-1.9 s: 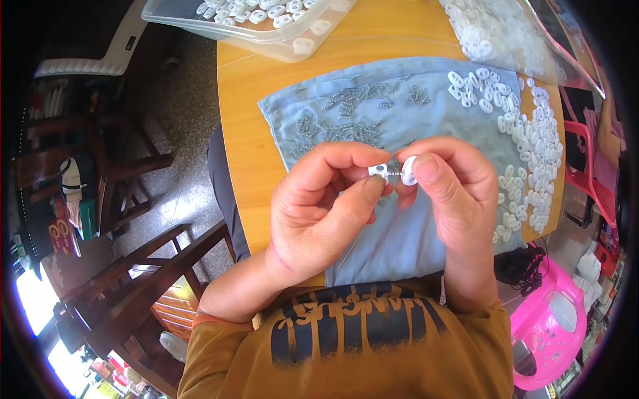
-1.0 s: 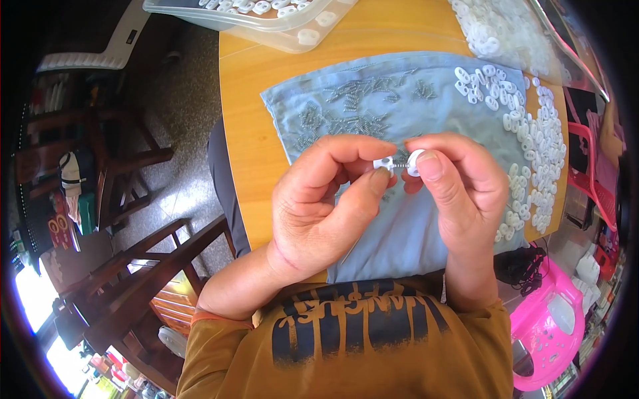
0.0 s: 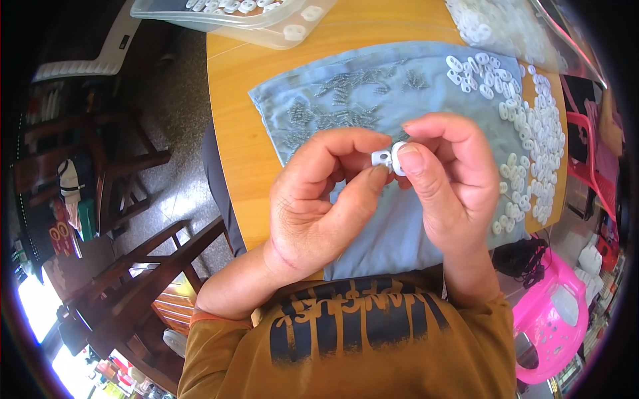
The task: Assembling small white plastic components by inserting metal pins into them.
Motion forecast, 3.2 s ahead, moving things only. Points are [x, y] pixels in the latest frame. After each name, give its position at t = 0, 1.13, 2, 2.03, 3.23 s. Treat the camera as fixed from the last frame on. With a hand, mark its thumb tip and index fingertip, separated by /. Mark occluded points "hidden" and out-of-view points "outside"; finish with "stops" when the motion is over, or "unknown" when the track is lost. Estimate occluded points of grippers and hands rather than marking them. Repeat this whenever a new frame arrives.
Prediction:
white oval cord-lock shell: [398, 159] [392, 155] [396, 159] [395, 159] [397, 176]
white plastic cord-lock plunger: [381, 159] [375, 155] [388, 174] [389, 173] [394, 191]
left hand: [379, 181]/[381, 146] [373, 176]/[376, 137] [371, 192]/[380, 128] [371, 193]/[381, 128] [373, 211]/[382, 144]
right hand: [405, 155]/[407, 133] [406, 167]/[399, 137] [398, 185]/[395, 133] [398, 187]/[394, 133] [400, 200]/[392, 147]

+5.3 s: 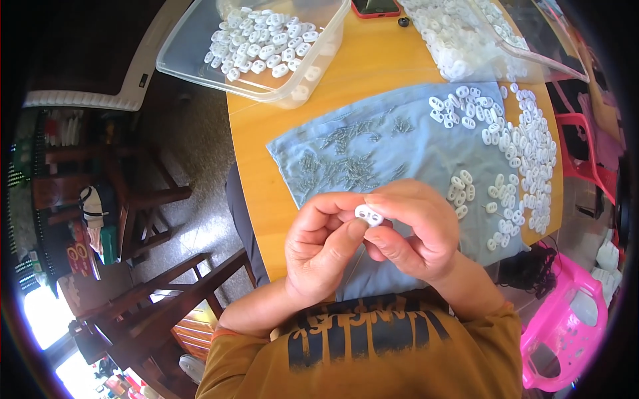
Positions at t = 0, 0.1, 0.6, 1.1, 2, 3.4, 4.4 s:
white plastic cord-lock plunger: hidden hidden hidden hidden hidden [454, 148] [336, 179]
left hand: [355, 228]/[359, 195] [355, 227]/[358, 195] [352, 233]/[356, 199] [233, 74]/[209, 45] [455, 174]/[470, 166] [440, 150]/[453, 138] [336, 188]/[332, 176]
right hand: [367, 234]/[374, 205] [369, 236]/[373, 205] [380, 237]/[383, 207] [352, 245]/[347, 235] [340, 318]/[344, 306] [338, 308]/[340, 301] [348, 284]/[365, 280]

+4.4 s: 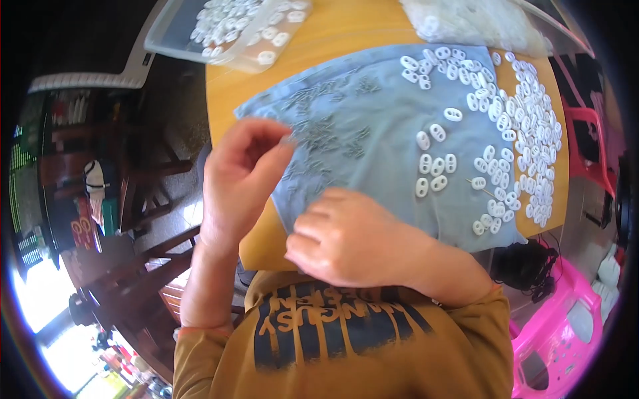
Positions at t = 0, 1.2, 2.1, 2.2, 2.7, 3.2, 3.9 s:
white plastic cord-lock plunger: [290, 139] [278, 208] [285, 206] [270, 213] [277, 220] [283, 233] [286, 233]
left hand: [289, 148]/[286, 135] [277, 214]/[275, 205] [272, 215]/[272, 205] [265, 217]/[264, 206] [274, 224]/[270, 217] [278, 236]/[274, 226] [280, 237]/[276, 226]
right hand: [304, 252]/[320, 249] outside outside [271, 371]/[262, 364] [345, 182]/[349, 179] [342, 169]/[338, 164] [337, 170]/[340, 165]

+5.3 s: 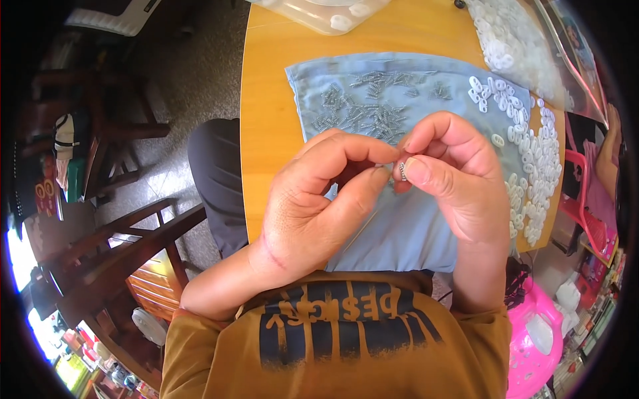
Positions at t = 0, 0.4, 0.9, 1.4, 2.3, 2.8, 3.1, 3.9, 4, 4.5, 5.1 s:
small metal spring: [402, 172] [396, 170] [385, 165] [386, 162] hidden hidden hidden hidden hidden hidden hidden
left hand: [377, 180]/[389, 159] [392, 183]/[390, 169] [380, 180]/[377, 164] [375, 172]/[371, 160] [358, 169]/[373, 147] [362, 177]/[374, 161] [362, 177]/[374, 162] [324, 206]/[329, 192] [324, 205]/[329, 191] [324, 202]/[328, 185] [324, 199]/[328, 183]
right hand: [415, 162]/[408, 146] [412, 162]/[413, 141] [403, 177]/[412, 143] [399, 172]/[407, 139] [431, 145]/[434, 138] [411, 150]/[416, 145] [413, 151]/[418, 148] [398, 144]/[393, 122] [399, 143]/[396, 125] [390, 141]/[389, 114] [387, 149]/[393, 131]

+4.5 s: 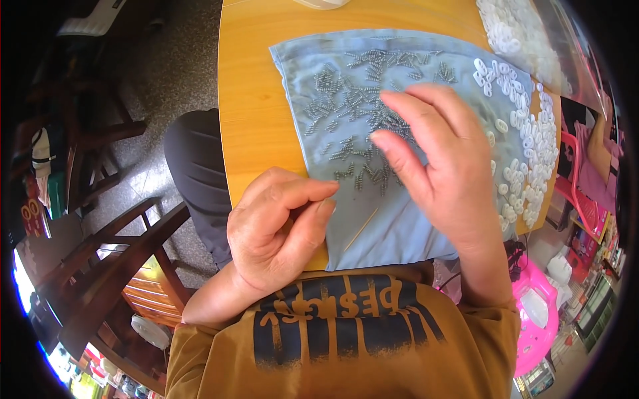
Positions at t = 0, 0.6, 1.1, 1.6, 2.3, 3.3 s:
right hand: [395, 130]/[395, 100] [390, 137]/[397, 119] [368, 232]/[378, 137] [360, 242]/[370, 142] [344, 210]/[343, 107] [376, 226]/[384, 148]

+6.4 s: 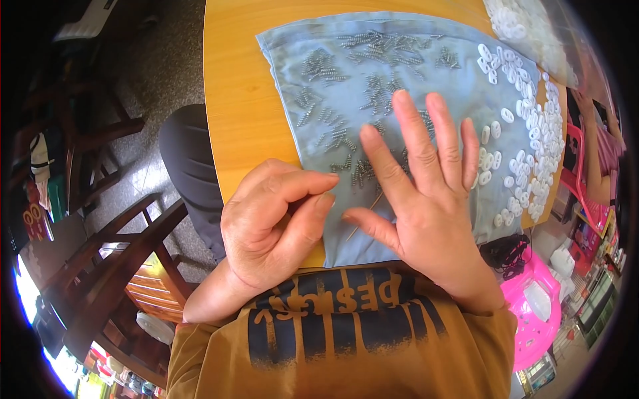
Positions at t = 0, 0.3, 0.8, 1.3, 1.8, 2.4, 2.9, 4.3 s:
white plastic cord-lock plunger: hidden hidden hidden hidden hidden hidden [328, 208] [349, 210]
right hand: [362, 214]/[371, 136] [360, 220]/[373, 140] [374, 243]/[386, 180] [387, 227]/[401, 181] [378, 217]/[377, 190] [386, 188]/[388, 184] [375, 216]/[379, 203] [371, 201]/[367, 196]

